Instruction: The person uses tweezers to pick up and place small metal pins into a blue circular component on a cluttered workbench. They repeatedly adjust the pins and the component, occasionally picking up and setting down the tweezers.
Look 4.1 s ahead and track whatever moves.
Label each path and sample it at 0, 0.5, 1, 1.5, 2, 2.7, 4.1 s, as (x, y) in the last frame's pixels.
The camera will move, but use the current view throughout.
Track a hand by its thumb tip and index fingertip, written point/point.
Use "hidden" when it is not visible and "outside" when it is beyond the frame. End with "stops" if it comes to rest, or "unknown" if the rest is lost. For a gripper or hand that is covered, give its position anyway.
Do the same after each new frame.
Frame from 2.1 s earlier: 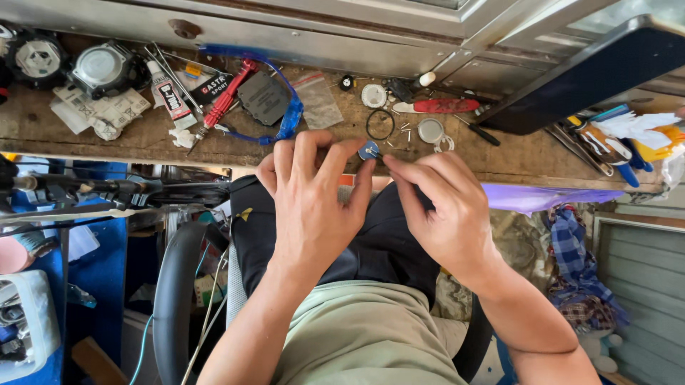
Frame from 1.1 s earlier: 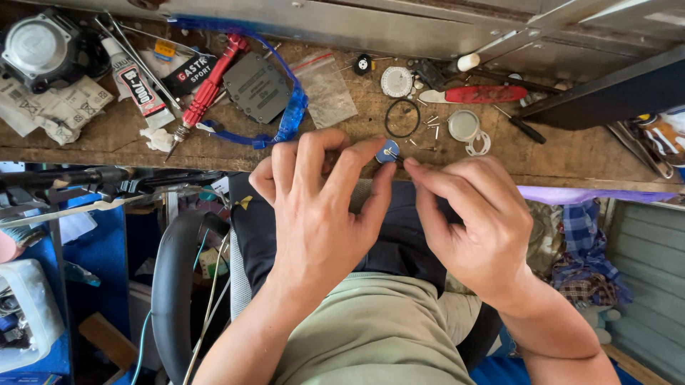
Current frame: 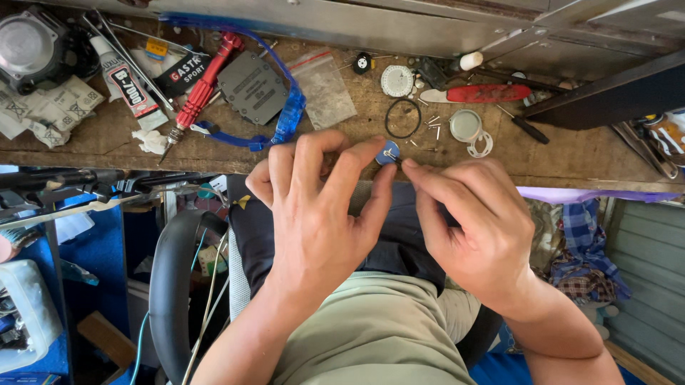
black tweezers: (401, 161) hidden hidden hidden (437, 157) (437, 157) (401, 162)
right hand: (419, 172)/(409, 169) (429, 174)/(405, 164) (430, 176)/(406, 160) (431, 167)/(417, 157) (429, 163)/(414, 159) (427, 164)/(413, 158) (425, 171)/(410, 167)

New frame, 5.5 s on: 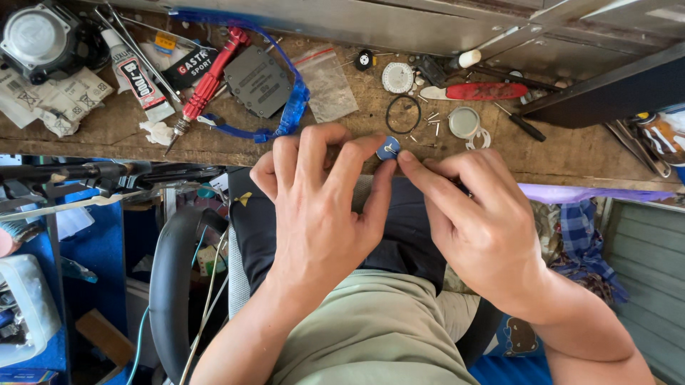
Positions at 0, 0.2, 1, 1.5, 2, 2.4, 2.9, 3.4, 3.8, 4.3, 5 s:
small round blue watch dial: (389, 148) (388, 148) (391, 148) (392, 146) (391, 147) (391, 147) (412, 143) (439, 138) stops
black tweezers: hidden hidden (445, 149) (438, 148) (436, 149) (511, 165) (475, 165) (483, 164) (498, 161) (528, 169) (538, 178)
left hand: (388, 157)/(383, 145) (385, 159)/(382, 145) (389, 163)/(388, 140) (387, 155)/(390, 146) (387, 154)/(392, 146) (393, 157)/(389, 138) (414, 163)/(412, 132) (431, 154)/(432, 135) (436, 150)/(433, 134) stops
right hand: (427, 172)/(403, 158) (429, 170)/(403, 156) (447, 155)/(424, 151) (438, 154)/(418, 151) (430, 155)/(414, 151) (492, 151)/(506, 132) (452, 150)/(451, 145) (456, 150)/(458, 147) (479, 147)/(487, 133) (472, 150)/(491, 143) (470, 154)/(506, 155)

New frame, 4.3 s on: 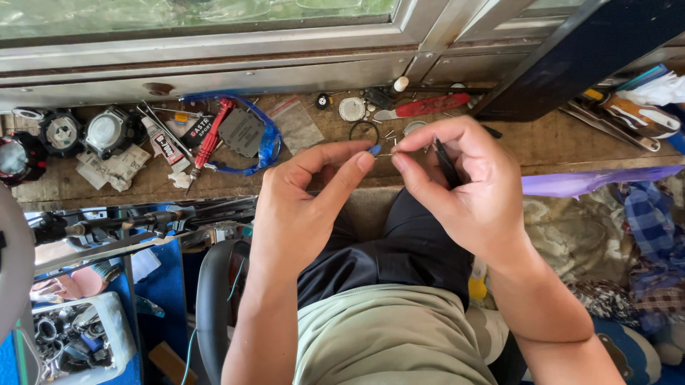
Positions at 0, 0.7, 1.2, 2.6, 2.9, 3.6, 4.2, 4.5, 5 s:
small round blue watch dial: (374, 150) (373, 151) (370, 155) (352, 141) (336, 157) (321, 159) (319, 164) (343, 161) (343, 161)
black tweezers: (446, 164) (452, 169) (457, 173) (440, 154) (466, 145) (458, 151) (452, 152) (451, 151) (422, 173)
left hand: (366, 160)/(371, 148) (369, 163)/(368, 148) (372, 171)/(363, 147) (353, 155)/(341, 138) (336, 163)/(320, 148) (315, 169)/(302, 149) (309, 172)/(297, 151) (313, 175)/(298, 149) (310, 175)/(310, 151)
right hand: (399, 156)/(410, 147) (397, 159)/(419, 155) (395, 160)/(425, 165) (388, 144)/(387, 136) (435, 133)/(437, 119) (437, 142)/(440, 130) (432, 142)/(436, 131) (431, 141)/(435, 130) (400, 169)/(400, 154)

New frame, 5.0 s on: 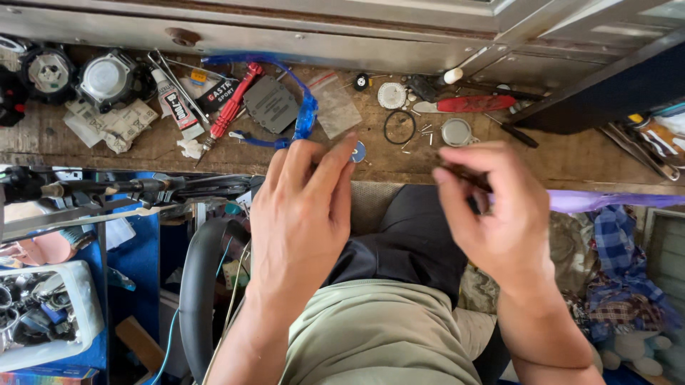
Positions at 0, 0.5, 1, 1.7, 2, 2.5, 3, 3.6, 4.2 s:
black tweezers: (469, 178) (432, 174) (427, 173) (430, 178) (434, 177) (440, 179) (446, 176) (451, 170) (458, 170)
left hand: (349, 165)/(353, 137) (361, 174)/(366, 154) (364, 172)/(371, 164) (362, 167)/(372, 169) (382, 170)/(375, 166) (393, 164)/(382, 176) (398, 163)/(392, 161) (398, 160)/(394, 155) (400, 178)/(395, 154)
right hand: (444, 170)/(449, 155) (411, 176)/(402, 171) (410, 174)/(393, 172) (419, 171)/(413, 164) (424, 171)/(416, 163) (432, 172)/(425, 161) (436, 169)/(429, 160) (435, 164)/(430, 153) (443, 167)/(438, 155)

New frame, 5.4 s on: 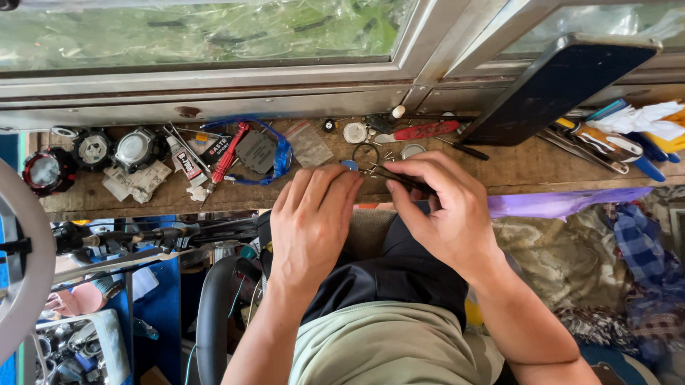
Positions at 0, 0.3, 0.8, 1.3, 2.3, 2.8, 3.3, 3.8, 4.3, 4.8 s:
black tweezers: (408, 182) (408, 182) (415, 200) (418, 207) (428, 208) (427, 202) (425, 199) (419, 195) (425, 201) (431, 206)
tiny metal watch hand pin: hidden hidden hidden (374, 186) (383, 183) (385, 181) (398, 190) (411, 200) (426, 215) (426, 208)
left hand: (358, 178)/(354, 177) (355, 174)/(351, 173) (340, 174)/(352, 172) (359, 182)/(368, 178) (373, 184)/(376, 169) (385, 188)/(379, 168) (375, 178)/(377, 165) (393, 202)/(405, 194) (410, 224)/(417, 222) (412, 217)/(418, 217)
right hand: (394, 178)/(386, 169) (395, 180)/(387, 169) (398, 196)/(398, 174) (391, 195)/(392, 188) (401, 191)/(397, 185) (405, 190)/(400, 184) (407, 189)/(404, 177) (418, 190)/(417, 183) (455, 206)/(432, 201) (448, 201)/(439, 200)

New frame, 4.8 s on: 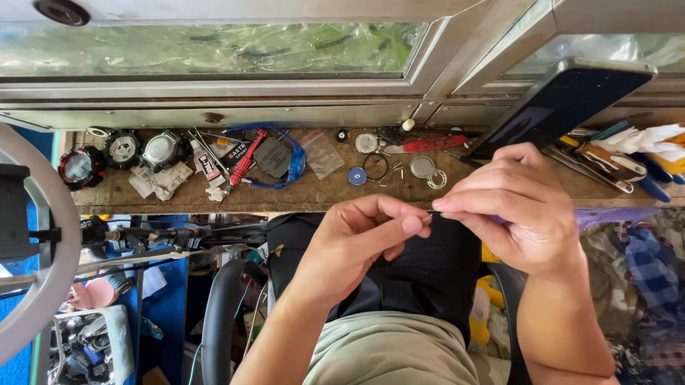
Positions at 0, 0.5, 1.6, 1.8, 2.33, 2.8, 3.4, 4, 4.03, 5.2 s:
black tweezers: (433, 211) (427, 206) (414, 198) (412, 198) (402, 183) (394, 172) (389, 176) (387, 179) (387, 179) (400, 185)
tiny metal watch hand pin: (429, 213) (417, 207) (405, 197) (403, 196) hidden hidden (351, 178) (350, 179) (350, 179) hidden
left hand: (416, 221)/(421, 221) (410, 215)/(409, 210) (397, 205)/(396, 197) (395, 203)/(396, 195) (332, 186)/(330, 177) (346, 183)/(331, 165) (344, 188)/(336, 170) stops
right hand: (449, 207)/(442, 205) (435, 202)/(431, 200) (424, 199)/(422, 193) (421, 194)/(421, 192) (397, 179)/(395, 175) (372, 164)/(366, 168) (367, 174)/(364, 176) (365, 175)/(361, 177) (365, 175)/(361, 177) (376, 171)/(374, 167)

